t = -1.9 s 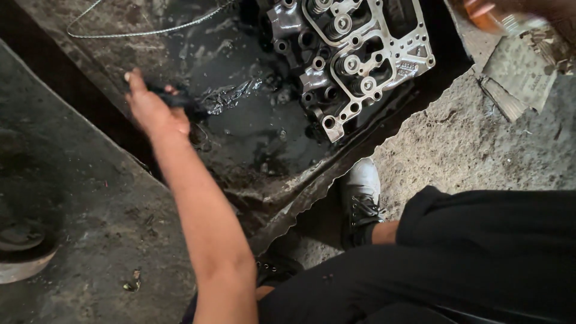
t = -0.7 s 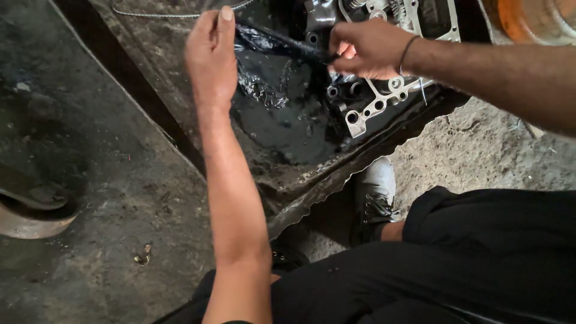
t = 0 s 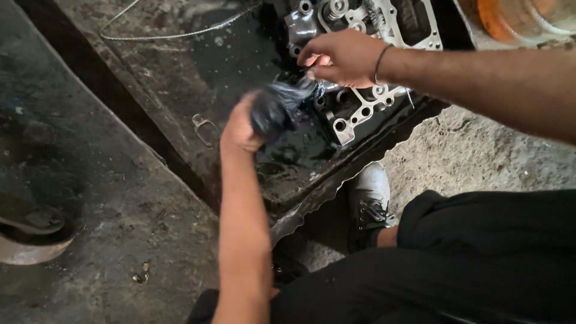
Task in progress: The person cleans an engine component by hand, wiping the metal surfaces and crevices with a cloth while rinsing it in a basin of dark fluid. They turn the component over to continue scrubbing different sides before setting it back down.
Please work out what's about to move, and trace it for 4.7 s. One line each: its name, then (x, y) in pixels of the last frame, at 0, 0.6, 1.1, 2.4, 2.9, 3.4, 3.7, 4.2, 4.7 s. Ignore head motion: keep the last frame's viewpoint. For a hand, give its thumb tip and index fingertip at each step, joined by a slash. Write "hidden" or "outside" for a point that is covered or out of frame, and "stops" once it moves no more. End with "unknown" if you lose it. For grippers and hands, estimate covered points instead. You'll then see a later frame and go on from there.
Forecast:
dark wet cloth: (275, 108) (152, 74) (291, 85) (317, 104) (320, 92) (319, 100) (318, 98) (311, 118) (317, 99)
left hand: (274, 102)/(283, 97) (113, 68)/(136, 50) (304, 104)/(304, 84) (331, 97)/(329, 95) (317, 99)/(317, 95) (315, 87)/(318, 87) (319, 92)/(327, 85) (325, 105)/(324, 102) (313, 84)/(320, 82)
right hand: (310, 77)/(303, 65) (360, 53)/(362, 31) (336, 21)/(349, 46) (321, 37)/(345, 30) (315, 48)/(319, 15) (326, 52)/(335, 34) (323, 62)/(323, 35) (323, 69)/(325, 39) (321, 67)/(321, 40)

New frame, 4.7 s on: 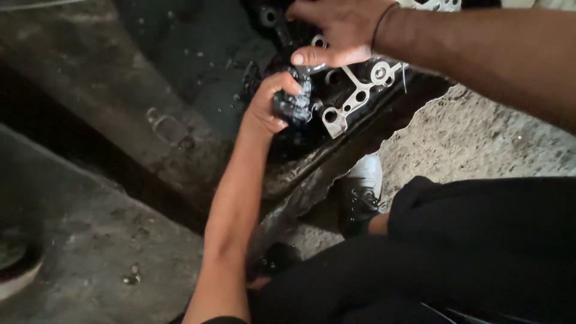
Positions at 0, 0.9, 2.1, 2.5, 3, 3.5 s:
dark wet cloth: (293, 101) (277, 105) (293, 105) (296, 75) (271, 100) (292, 94)
left hand: (288, 82)/(296, 78) (268, 86)/(278, 89) (288, 88)/(295, 88) (294, 92)/(293, 82) (263, 77)/(270, 79) (286, 103)/(287, 93)
right hand: (296, 64)/(294, 15) (291, 57)/(293, 20) (294, 67)/(294, 23) (298, 62)/(295, 19) (288, 64)/(286, 30) (286, 65)/(281, 18)

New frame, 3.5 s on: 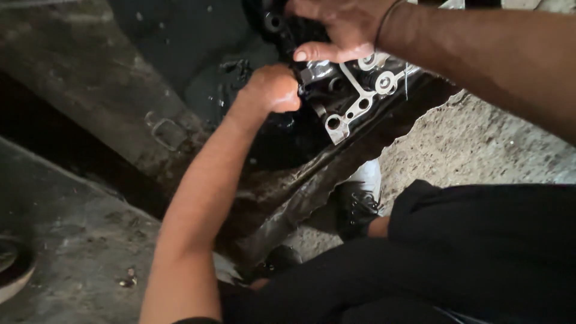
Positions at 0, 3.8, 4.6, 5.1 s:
dark wet cloth: (300, 90) (293, 101) stops
left hand: (293, 99)/(293, 89) (291, 80)/(296, 79) (307, 110)/(307, 105) (298, 91)/(299, 90)

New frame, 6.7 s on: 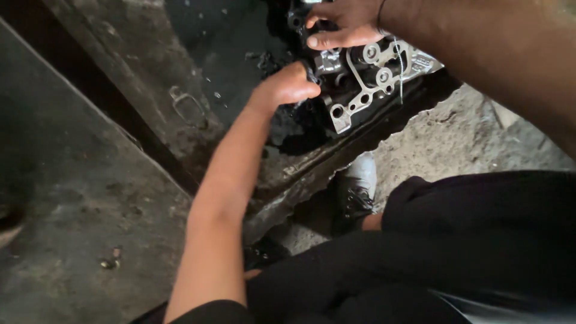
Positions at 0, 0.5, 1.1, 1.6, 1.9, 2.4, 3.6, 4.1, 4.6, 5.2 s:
dark wet cloth: (311, 79) (298, 86) (300, 80) (266, 81) (250, 73) (245, 54) (349, 6) (314, 5) hidden hidden
left hand: (311, 91)/(309, 86) (301, 67)/(301, 70) (312, 88)/(311, 81) (255, 62)/(263, 67) (253, 48)/(223, 56) (271, 77)/(255, 71) (365, 13)/outside outside (301, 16)/(300, 15) (331, 39)/(310, 15)
right hand: (312, 44)/(310, 21) (309, 51)/(303, 23) (308, 47)/(309, 22) (311, 46)/(312, 32) (315, 56)/(318, 30) (329, 73)/(320, 36) unknown

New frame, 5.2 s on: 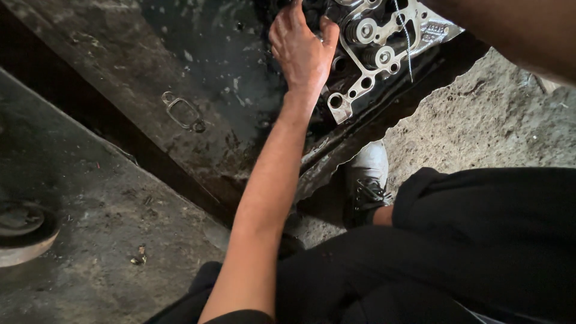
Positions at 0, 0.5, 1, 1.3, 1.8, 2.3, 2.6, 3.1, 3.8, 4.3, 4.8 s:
small wire-handled tube brush: (404, 29) (404, 29) (404, 29) (410, 28) (358, 47) (335, 52) (323, 55) (303, 59) (297, 40) hidden hidden
left hand: (326, 21)/outside (328, 18)/(310, 5) (347, 22)/outside (344, 31)/(308, 12) (327, 43)/(300, 31) (327, 48)/(303, 31) (329, 49)/(305, 31) (330, 49)/(304, 32) (331, 50)/(305, 31) (329, 49)/(287, 43) (328, 51)/(315, 68)

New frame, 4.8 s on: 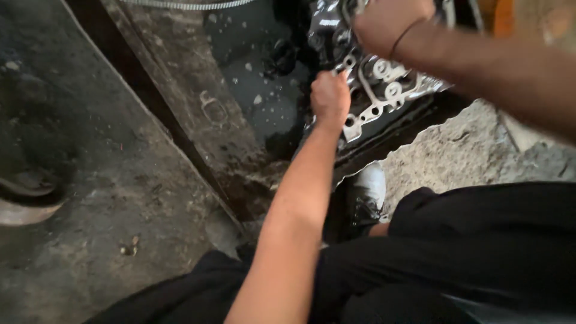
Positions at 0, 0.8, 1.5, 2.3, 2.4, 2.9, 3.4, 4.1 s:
left hand: (345, 73)/(331, 86) (349, 81)/(344, 78) (350, 88)/(342, 78) (352, 89)/(343, 80) (352, 90)/(344, 80) (352, 93)/(339, 84) (354, 90)/(338, 78) (355, 87)/(339, 77)
right hand: (369, 34)/(375, 40) (375, 31)/(372, 32) (376, 35)/(376, 37) (373, 34)/(378, 36) (376, 22)/(376, 25) (373, 23)/(376, 27) (379, 27)/(376, 32) (372, 16)/(370, 21)

